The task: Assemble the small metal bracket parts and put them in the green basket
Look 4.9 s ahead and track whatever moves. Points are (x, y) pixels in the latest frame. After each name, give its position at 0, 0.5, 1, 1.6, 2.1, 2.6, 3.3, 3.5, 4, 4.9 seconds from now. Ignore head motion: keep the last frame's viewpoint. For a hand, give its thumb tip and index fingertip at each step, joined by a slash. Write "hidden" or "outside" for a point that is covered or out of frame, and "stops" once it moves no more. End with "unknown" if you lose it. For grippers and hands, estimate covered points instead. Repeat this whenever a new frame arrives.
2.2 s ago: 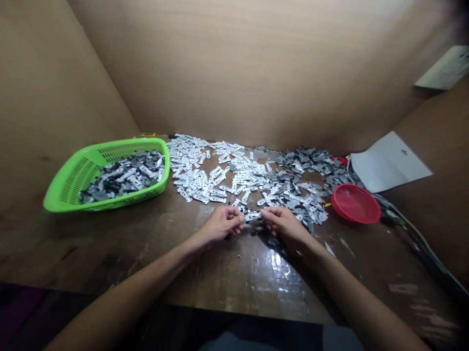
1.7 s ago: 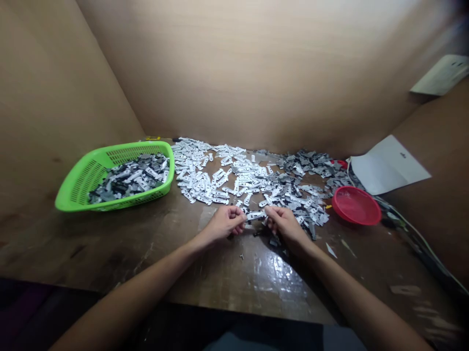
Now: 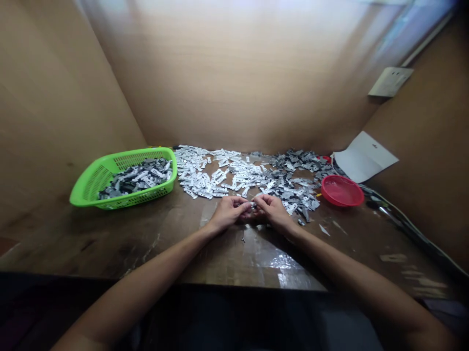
small metal bracket assembly: (253, 205) (256, 208) (255, 206) (239, 191) (219, 189) hidden hidden hidden hidden hidden
left hand: (252, 204)/(251, 206) (257, 210)/(254, 213) (256, 210)/(252, 210) (239, 190)/(236, 190) (224, 191)/(223, 189) (221, 198)/(220, 190) (248, 196)/(250, 200) (254, 198)/(255, 200) (250, 207)/(248, 209) (253, 213)/(252, 215)
right hand: (257, 198)/(254, 204) (259, 209)/(263, 213) (259, 205)/(258, 210) (265, 200)/(260, 191) (265, 200)/(260, 193) (285, 185)/(280, 175) (274, 186)/(267, 181) (269, 200)/(257, 195) (272, 195)/(267, 193) (274, 196)/(271, 196)

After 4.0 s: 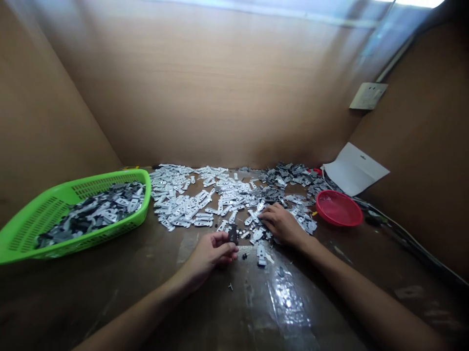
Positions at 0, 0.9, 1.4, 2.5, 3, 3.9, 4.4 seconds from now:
small metal bracket plate: (233, 235) (240, 244) (241, 248) (239, 249) (240, 249) (235, 235) (236, 238)
left hand: (237, 244)/(235, 245) (240, 253)/(240, 253) (240, 256)/(243, 254) (237, 257)/(242, 255) (237, 256)/(241, 258) (231, 237)/(229, 245) (232, 240)/(230, 247)
right hand: (264, 221)/(258, 219) (266, 221)/(263, 221) (271, 220)/(268, 222) (252, 245)/(248, 248) (254, 233)/(255, 241) (251, 248)/(252, 249) (255, 245)/(246, 240)

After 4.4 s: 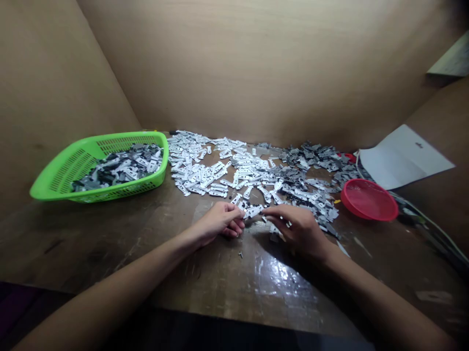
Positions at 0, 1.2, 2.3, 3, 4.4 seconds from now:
small metal bracket plate: (251, 212) (248, 225) (252, 222) (259, 220) (258, 222)
left hand: (247, 213)/(244, 220) (250, 222)/(249, 229) stops
right hand: (271, 222)/(263, 215) (259, 231)/(254, 224) (267, 221)/(259, 217) (272, 203)/(272, 200) (270, 214)/(269, 214)

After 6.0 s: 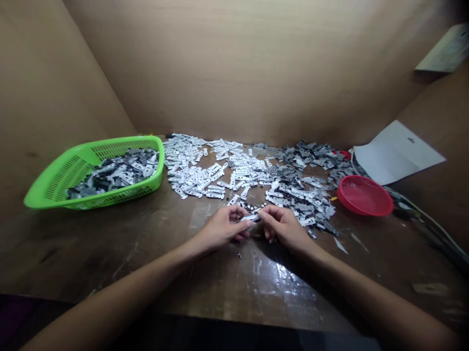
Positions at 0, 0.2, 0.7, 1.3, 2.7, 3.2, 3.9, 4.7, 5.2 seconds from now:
small metal bracket plate: (251, 218) (251, 223) (228, 184) hidden hidden hidden hidden hidden hidden
small metal bracket plate: hidden hidden hidden hidden (247, 222) (251, 224) (253, 212) stops
left hand: (252, 222)/(248, 220) (256, 227)/(253, 228) (228, 191)/(228, 194) (244, 206)/(249, 210) (250, 224)/(252, 231) (252, 226)/(253, 235) (247, 220)/(242, 225) (245, 216)/(241, 222) (245, 216)/(240, 222)
right hand: (262, 214)/(260, 220) (261, 221)/(262, 226) (275, 206)/(269, 200) (270, 214)/(261, 203) (259, 222)/(255, 223) (261, 216)/(261, 224) (274, 203)/(271, 204) (284, 212)/(276, 206) (279, 211)/(275, 209)

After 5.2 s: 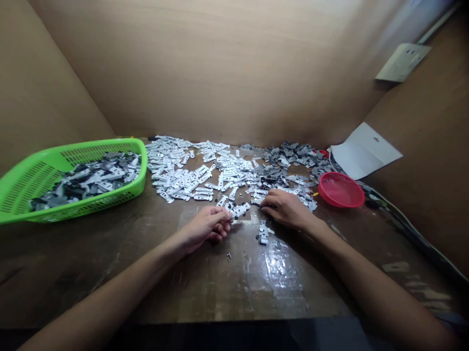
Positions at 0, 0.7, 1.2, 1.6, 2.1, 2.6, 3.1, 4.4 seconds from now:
small metal bracket plate: (240, 210) (240, 214) (236, 223) (234, 225) (234, 225) (241, 220) (239, 212) (238, 216)
left hand: (233, 215)/(229, 223) (235, 219)/(232, 226) (236, 223)/(234, 231) (236, 224)/(233, 232) (236, 225)/(233, 233) (236, 223)/(233, 230) (232, 218)/(230, 224) (236, 220)/(232, 229)
right hand: (266, 209)/(263, 208) (263, 204)/(260, 201) (243, 220)/(241, 219) (242, 229)/(240, 225) (243, 229)/(239, 226) (256, 206)/(250, 203) (269, 195)/(267, 196) (258, 203)/(256, 199)

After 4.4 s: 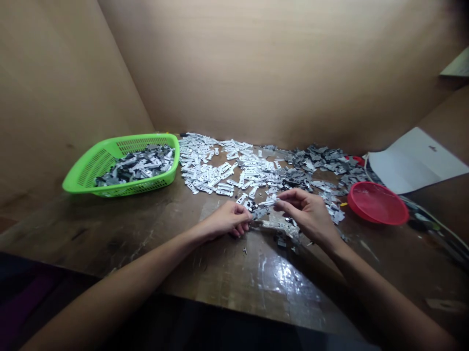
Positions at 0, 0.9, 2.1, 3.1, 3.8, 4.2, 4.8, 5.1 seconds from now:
flat slotted metal strip: (268, 203) (261, 211) (261, 213) hidden hidden hidden hidden hidden
gray metal bracket plate: hidden hidden hidden hidden hidden hidden (248, 203) (257, 199)
left hand: (256, 217)/(250, 225) (255, 218)/(251, 225) (254, 218)/(252, 224) (181, 148)/(197, 152) (252, 201)/(253, 202) (255, 206)/(255, 207) (254, 210)/(255, 215) (253, 208)/(249, 207)
right hand: (280, 203)/(278, 200) (270, 209)/(271, 210) (272, 210)/(269, 217) (314, 189)/(312, 183) (299, 194)/(292, 191) (281, 192)/(276, 186) (264, 203)/(258, 199) (267, 198)/(263, 194)

